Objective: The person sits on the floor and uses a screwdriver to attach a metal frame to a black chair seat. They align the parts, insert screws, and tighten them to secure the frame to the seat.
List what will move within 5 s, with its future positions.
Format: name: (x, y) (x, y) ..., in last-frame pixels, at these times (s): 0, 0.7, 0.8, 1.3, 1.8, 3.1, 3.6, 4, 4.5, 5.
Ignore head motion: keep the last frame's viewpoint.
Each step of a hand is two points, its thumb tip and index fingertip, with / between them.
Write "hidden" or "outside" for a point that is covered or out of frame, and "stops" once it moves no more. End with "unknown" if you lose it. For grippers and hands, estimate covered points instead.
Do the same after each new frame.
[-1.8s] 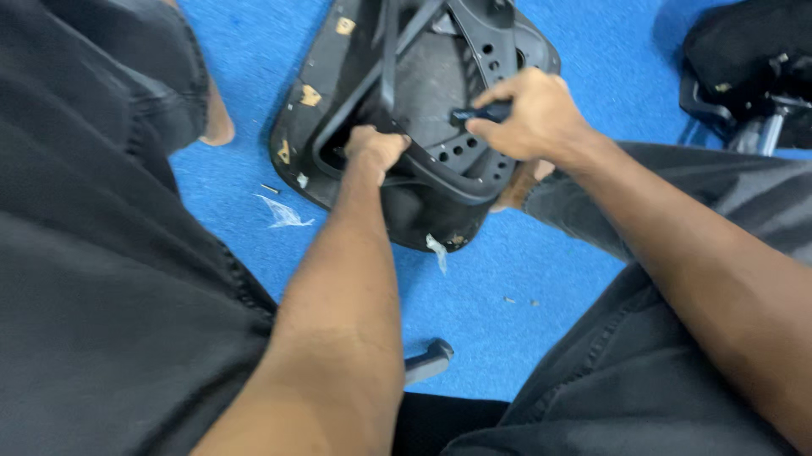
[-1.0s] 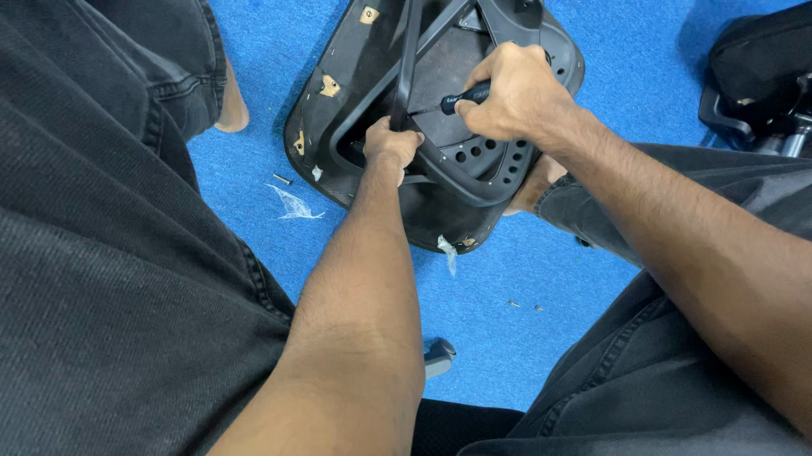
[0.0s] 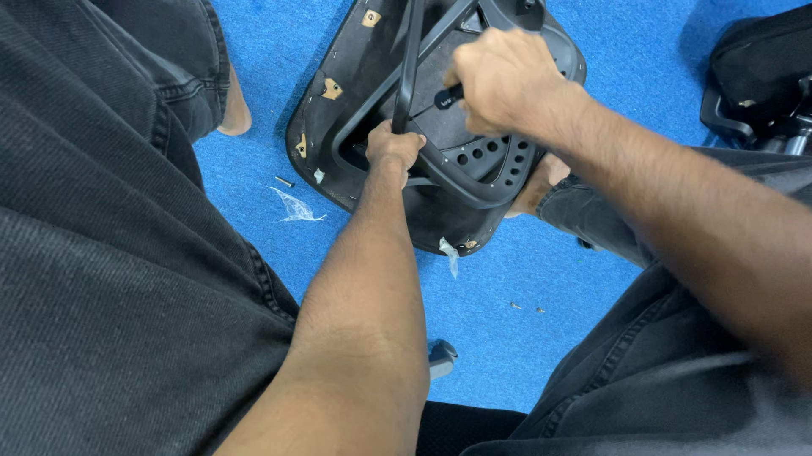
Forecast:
black-handled screwdriver: (448, 96) (440, 112) (439, 115) (434, 125) (418, 109) (572, 154) (573, 148) (567, 163) (534, 162) (520, 153)
black loop armrest with holes: (466, 86) (465, 91) (464, 88) (447, 96) (445, 102) (439, 104) (470, 117) (425, 168) (430, 181) (434, 177)
left hand: (421, 139)/(409, 125) (390, 133)/(390, 133) (402, 145)/(391, 140) (396, 152)/(382, 141) (398, 153)/(387, 142) (389, 92)/(366, 88) (420, 154)/(405, 152) (415, 252)/(395, 250) (371, 109)/(315, 78) (381, 88)/(360, 78)
right hand: (486, 104)/(453, 82) (395, 135)/(407, 108) (386, 121)/(406, 89) (452, 130)/(454, 106) (433, 121)/(428, 92) (594, 151)/(598, 162) (603, 143)/(605, 158) (593, 162)/(595, 155) (552, 161)/(555, 159) (524, 161)/(538, 152)

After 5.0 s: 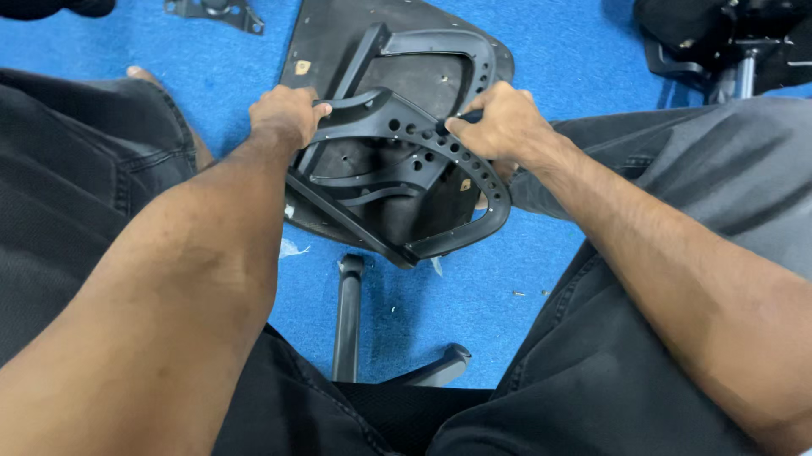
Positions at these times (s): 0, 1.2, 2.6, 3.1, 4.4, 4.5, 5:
black-handled screwdriver: (452, 124) (398, 151) (369, 148) (379, 156) (389, 140) (388, 133) (382, 142)
black loop armrest with holes: (400, 171) (422, 126) (417, 120) (410, 120) (411, 115) stops
left hand: (328, 108)/(311, 106) (342, 133)/(317, 138) (350, 167)/(322, 149) (345, 166)/(326, 154) (346, 149)/(332, 126) stops
right hand: (454, 129)/(470, 119) (399, 157)/(406, 145) (380, 161)/(393, 145) (372, 138)/(376, 155) (397, 143)/(408, 146) (401, 149)/(413, 137) (382, 145)/(405, 145)

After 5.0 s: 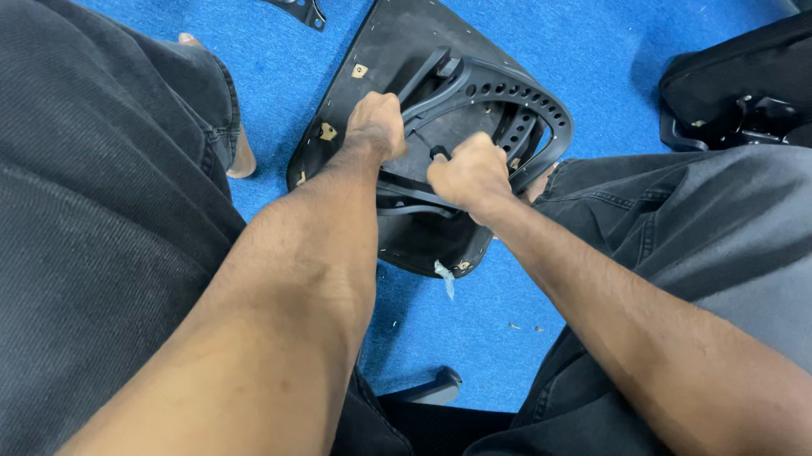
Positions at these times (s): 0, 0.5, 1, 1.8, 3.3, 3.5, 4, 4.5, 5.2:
black-handled screwdriver: (439, 153) (459, 150) (446, 145) (426, 148) (433, 182) (472, 153) (490, 144) (498, 134) (499, 128)
black loop armrest with holes: (472, 133) (467, 136) (472, 134) (481, 135) (482, 134) (493, 137) (485, 130) stops
left hand: (396, 148)/(389, 120) (395, 141)/(389, 121) (394, 144)/(386, 122) (400, 151)/(390, 123) (395, 139)/(372, 124) (431, 118)/(410, 88) (410, 120)/(410, 102) (435, 119)/(420, 105) (430, 123)/(425, 106)
right hand: (440, 156)/(459, 162) (460, 144)/(465, 156) (448, 156)/(461, 146) (427, 144)/(412, 153) (436, 184)/(451, 184) (474, 154)/(493, 158) (494, 147)/(505, 148) (498, 139)/(511, 144) (500, 137)/(510, 132)

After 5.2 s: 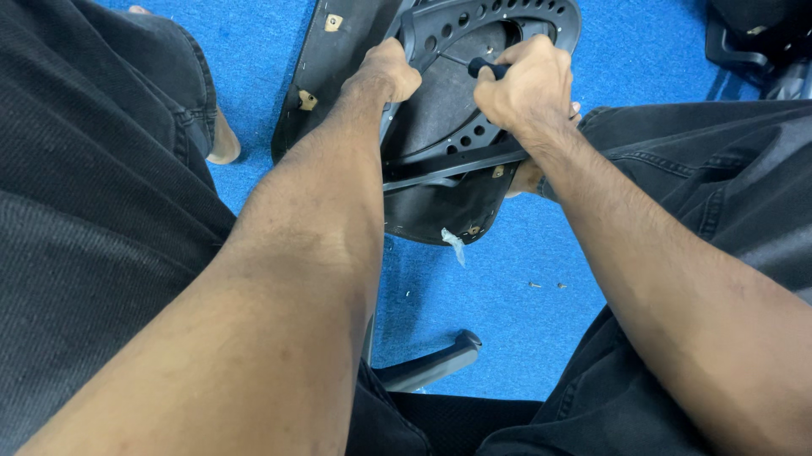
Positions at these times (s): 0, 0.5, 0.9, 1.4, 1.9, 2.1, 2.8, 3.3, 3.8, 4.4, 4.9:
black-handled screwdriver: (482, 68) (463, 62) (482, 70) (469, 60) (478, 46) (483, 64) (477, 50) (488, 66) (580, 27) (601, 174) (535, 137)
black loop armrest with holes: (469, 79) (461, 83) (457, 87) (464, 81) (460, 75) (462, 77) (468, 68) (469, 68) (487, 117) (390, 123) (230, 16)
left hand: (406, 77)/(398, 57) (400, 84)/(385, 60) (396, 85)/(388, 67) (395, 86)/(385, 68) (395, 87)/(385, 71) (393, 89)/(386, 69) (399, 84)/(388, 63) (399, 80)/(389, 63) (413, 89)/(405, 91) (315, 116)/(311, 112) (223, 28)/(247, 22)
right hand: (485, 79)/(496, 70) (474, 64)/(485, 66) (496, 66)/(498, 74) (483, 55)/(497, 65) (494, 55)/(504, 38) (496, 51)/(502, 69) (485, 68)/(485, 47) (502, 56)/(491, 82) (598, 8)/(589, 52) (607, 154)/(621, 209) (542, 128)/(560, 171)

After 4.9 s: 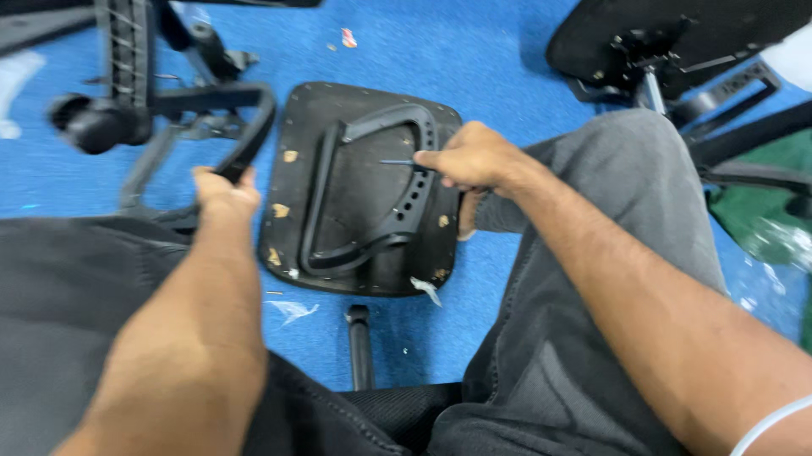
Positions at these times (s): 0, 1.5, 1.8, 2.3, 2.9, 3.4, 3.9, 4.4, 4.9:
black-handled screwdriver: (419, 162) (452, 211) (444, 219) (449, 223) (467, 195) (465, 195) (478, 173) (475, 157) (429, 164)
black loop armrest with holes: (203, 152) (89, 163) stops
black padded chair seat: (362, 190) (371, 179) (377, 178) (369, 180) (367, 191) (372, 207) (354, 212) (374, 186) (371, 184)
left hand: (205, 161)/(222, 153) (297, 189)/(265, 208) (305, 190)/(265, 211) (293, 191)/(284, 205) (294, 193)/(254, 211) (280, 197)/(232, 218) (186, 154)/(165, 172) (216, 81)/(160, 95) (192, 79)/(197, 105)
right hand: (418, 155)/(448, 179) (440, 225)/(446, 231) (434, 228)/(432, 232) (444, 230)/(445, 233) (466, 213)/(469, 226) (464, 216)/(484, 215) (479, 188)/(485, 197) (480, 157)/(487, 177) (448, 181)/(456, 184)

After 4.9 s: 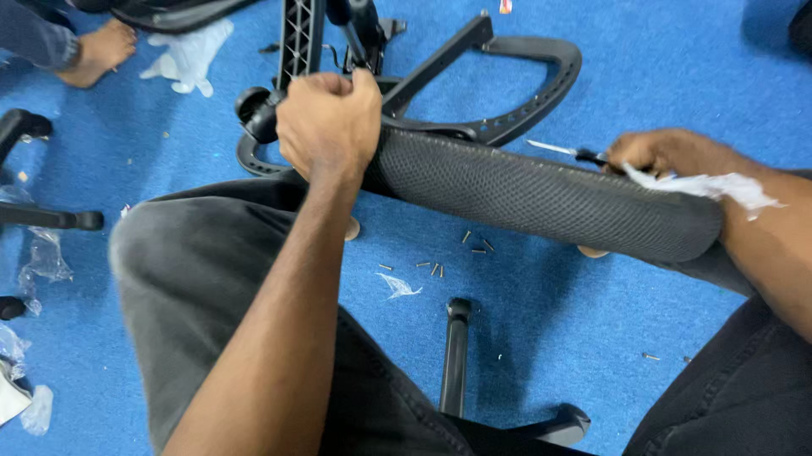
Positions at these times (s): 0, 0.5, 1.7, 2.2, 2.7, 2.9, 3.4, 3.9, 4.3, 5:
black-handled screwdriver: (586, 156) (464, 122) (743, 150) outside outside outside outside outside outside (637, 218)
black loop armrest with holes: (482, 86) (495, 71) (642, 209) (716, 289) outside outside outside outside outside (785, 263)
black padded chair seat: (520, 190) (495, 182) (513, 218) (469, 199) (489, 193) (522, 160) (557, 171) (527, 164) (505, 153) (451, 178)
left hand: (357, 77)/(357, 103) (368, 62)/(369, 83) (365, 121)/(333, 219) (426, 119)/(382, 136) (500, 132)/(451, 88) (544, 134)/(523, 45) (578, 141)/(632, 56) (596, 153)/(679, 60) (557, 119)/outside (478, 154)/(514, 31)
right hand: (609, 180)/(618, 184) (466, 137)/(480, 115) (707, 227)/(743, 208) (734, 258)/(795, 262) outside outside outside outside (712, 222)/(728, 226) (634, 255)/(660, 175)

